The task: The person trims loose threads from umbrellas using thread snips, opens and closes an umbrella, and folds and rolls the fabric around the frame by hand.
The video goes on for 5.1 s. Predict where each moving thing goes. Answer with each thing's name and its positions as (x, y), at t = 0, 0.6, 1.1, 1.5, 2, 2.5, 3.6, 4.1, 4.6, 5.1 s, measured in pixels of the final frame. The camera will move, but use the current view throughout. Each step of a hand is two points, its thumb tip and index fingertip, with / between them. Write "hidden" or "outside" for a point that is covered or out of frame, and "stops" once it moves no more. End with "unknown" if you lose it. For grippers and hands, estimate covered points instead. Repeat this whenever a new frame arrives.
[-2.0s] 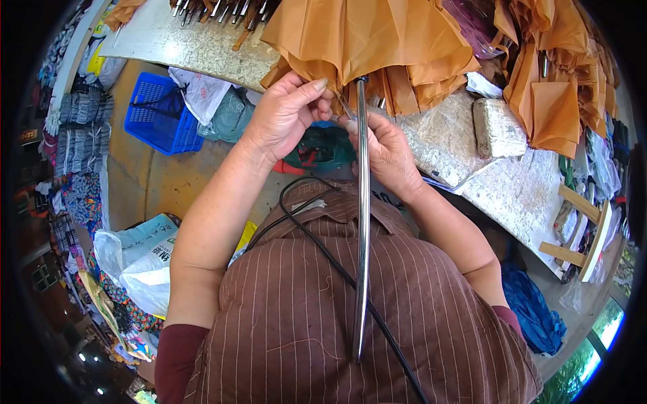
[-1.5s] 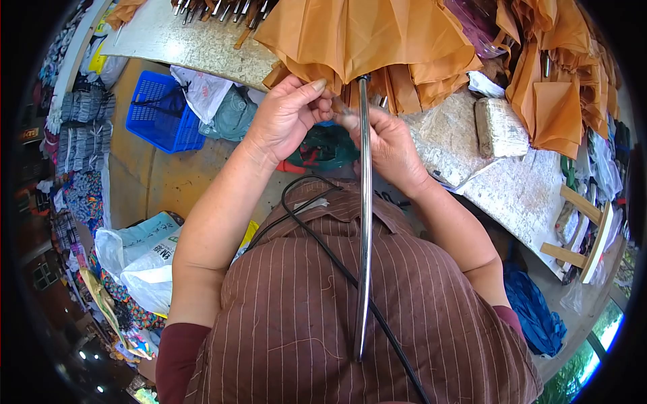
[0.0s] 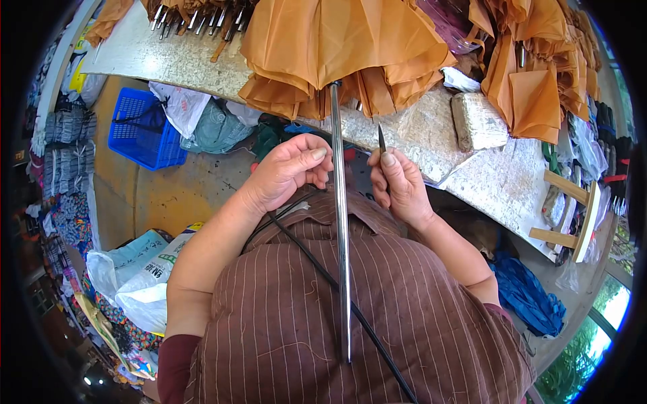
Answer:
orange folding umbrella with metal shaft: (336, 48) (342, 50) (345, 46) (342, 40) outside (345, 58) (543, 30) (435, 6) outside outside
orange folding umbrella with metal shaft: hidden hidden hidden hidden hidden hidden (331, 10) (331, 10) outside outside
blue-handled thread snips: (382, 146) (381, 136) (391, 80) (373, 165) (380, 152) (383, 147) (435, 118) stops
left hand: (317, 151)/(327, 150) (327, 151)/(333, 155) (316, 117)/(352, 131) (331, 131)/(355, 122) (313, 129)/(367, 104) (305, 149)/(334, 140) (346, 198)/(377, 186) (346, 132)/(343, 119) (367, 91)/(344, 89) (384, 45)/(389, 54)
right hand: (389, 153)/(372, 163) (393, 134)/(374, 147) (392, 80)/(395, 64) (359, 174)/(359, 160) (404, 149)/(381, 155) (392, 153)/(378, 152) (554, 65)/(528, 40) (425, 31)/(440, 10) unknown

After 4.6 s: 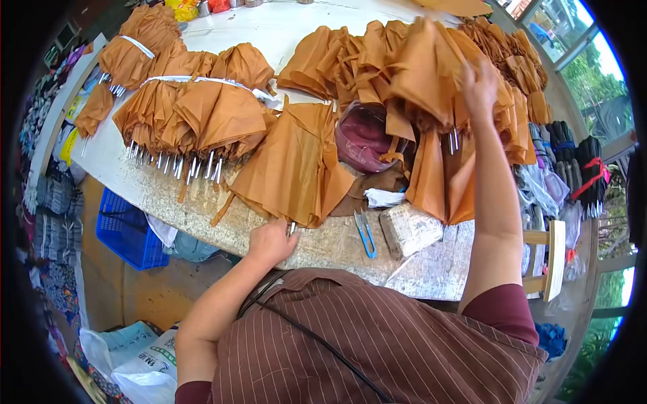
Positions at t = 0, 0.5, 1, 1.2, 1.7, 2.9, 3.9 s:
orange folding umbrella with metal shaft: (430, 73) (383, 55) hidden hidden hidden (386, 74) (386, 74)
orange folding umbrella with metal shaft: (293, 167) (348, 133) (366, 138) (396, 193) (241, 309) (454, 237) (473, 206)
blue-handled thread snips: (365, 234) (365, 234) (365, 234) (365, 234) hidden (467, 147) (460, 146)
left hand: (299, 233)/(281, 233) (290, 216)/(296, 221) (288, 259)/(287, 264) (248, 301)/(247, 298) (221, 329)/(225, 328) (360, 322)/(378, 302) (407, 296)/(407, 280)
right hand: (464, 65)/(479, 55) (390, 80)/(396, 64) (384, 117)/(362, 97) (473, 114)/(417, 89) (294, 257)/(298, 232) (478, 129)/(464, 131) (467, 131)/(458, 130)

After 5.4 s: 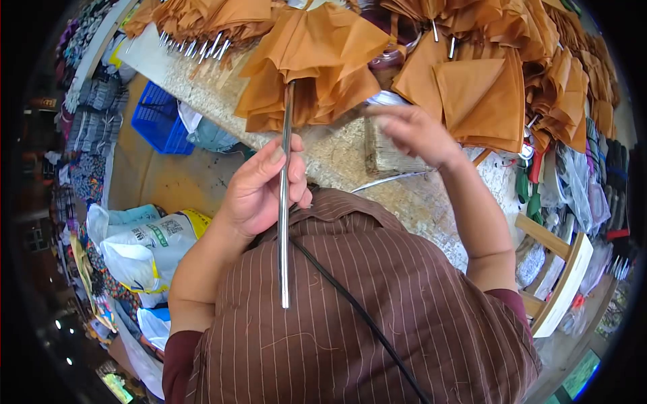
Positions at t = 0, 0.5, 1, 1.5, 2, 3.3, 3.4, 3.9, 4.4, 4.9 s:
orange folding umbrella with metal shaft: (305, 73) (240, 102) (184, 143) (152, 187) (153, 191) (175, 186) stops
blue-handled thread snips: (376, 114) (311, 132) (273, 144) (239, 167) (249, 202) (254, 217) (256, 207) (218, 200) stops
left hand: (275, 151)/(299, 141) (234, 187)/(259, 174) (199, 218)/(216, 213) (173, 245)/(189, 238) (169, 240)/(185, 234) (194, 246)/(209, 236) (195, 246)/(210, 236) (199, 247)/(213, 237) (197, 248)/(209, 244) (196, 250)/(211, 244)
right hand: (378, 123)/(370, 117) (309, 147)/(314, 129) (274, 160)/(281, 140) (238, 183)/(250, 164) (246, 207)/(251, 206) (250, 197)/(247, 205) (253, 189)/(248, 196) (218, 200)/(216, 202) (219, 202)/(215, 206) (216, 205)/(214, 207)

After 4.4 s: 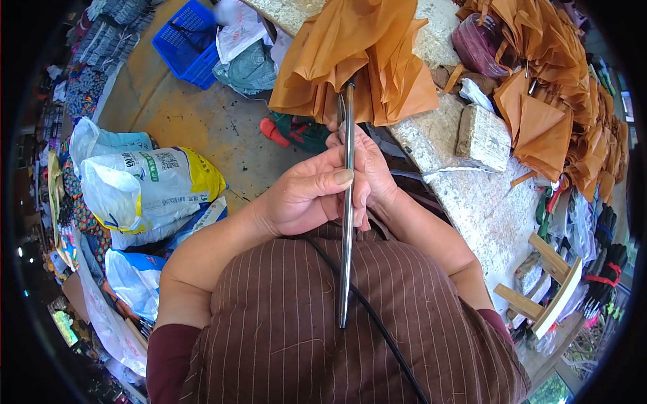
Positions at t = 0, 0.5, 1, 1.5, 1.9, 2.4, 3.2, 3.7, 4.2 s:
orange folding umbrella with metal shaft: (352, 63) (355, 67) (368, 65) (353, 67) (348, 76) (353, 75) (375, 53) (370, 57) outside
blue-handled thread snips: (340, 121) (333, 124) (329, 132) (391, 152) (387, 160) (374, 161) (397, 147) (389, 145) (390, 129)
left hand: (343, 169)/(360, 169) (342, 172)/(362, 169) (348, 180)/(368, 170) (332, 166)/(368, 166) (318, 157)/(342, 160) (323, 138)/(353, 143) (326, 87)/(366, 82) (326, 98)/(364, 88) (255, 68)/(312, 47)
right hand: (351, 124)/(333, 128) (338, 128)/(326, 129) (338, 131)/(320, 131) (398, 157)/(385, 158) (394, 162)/(382, 164) (379, 162)/(369, 168) (410, 133)/(388, 137) (405, 131)/(382, 136) (400, 127)/(390, 131)

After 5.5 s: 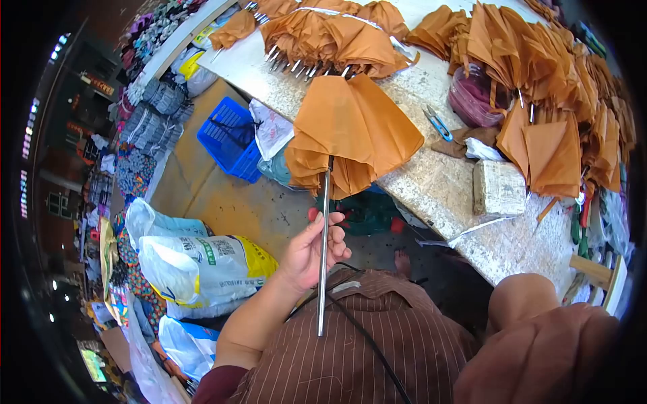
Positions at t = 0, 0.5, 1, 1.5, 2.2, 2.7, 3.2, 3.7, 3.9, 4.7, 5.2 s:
left hand: (318, 217)/(340, 216) (318, 217)/(340, 217) (315, 217)/(338, 218) (317, 217)/(339, 218) (318, 220)/(340, 217) (319, 215)/(343, 219) (319, 215)/(342, 219) (318, 216)/(342, 219) (315, 216)/(337, 213) (278, 244)/(301, 234) (291, 242)/(313, 232)
right hand: outside outside (500, 403)/(505, 395) (502, 398)/(513, 386) (523, 400)/(540, 385) (583, 347)/(546, 374) (583, 328)/(538, 361) (474, 357)/(535, 364) (531, 381)/(564, 253) (539, 225)/(429, 186) unknown

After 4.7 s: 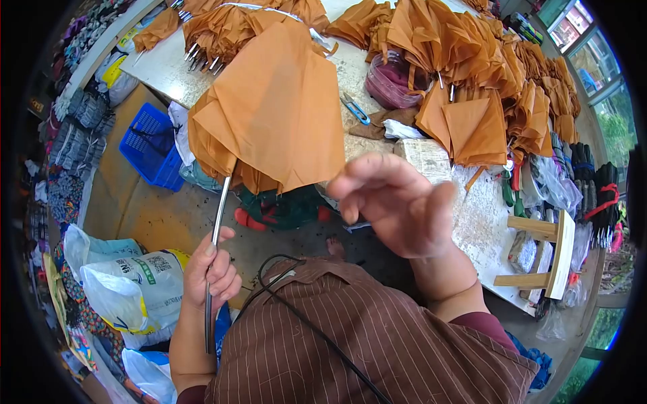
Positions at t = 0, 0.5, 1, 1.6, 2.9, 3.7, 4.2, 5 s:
orange folding umbrella with metal shaft: (268, 116) (266, 124) (261, 118) (395, 37) (338, 174) (356, 179) (359, 182) (339, 183)
left hand: (209, 244)/(229, 230) (221, 241)/(241, 227) (230, 246)/(249, 232) (295, 219)/(313, 191) (264, 153)/(243, 110) (303, 183)/(299, 157) (295, 178)/(287, 146) (266, 180)/(271, 164)
right hand: (466, 181)/(347, 158) (548, 373)/outside (510, 403)/outside (338, 109)/(326, 90) (356, 167)/(351, 148) (404, 198)/(395, 176) (411, 197)/(401, 176) (405, 186)/(396, 163)

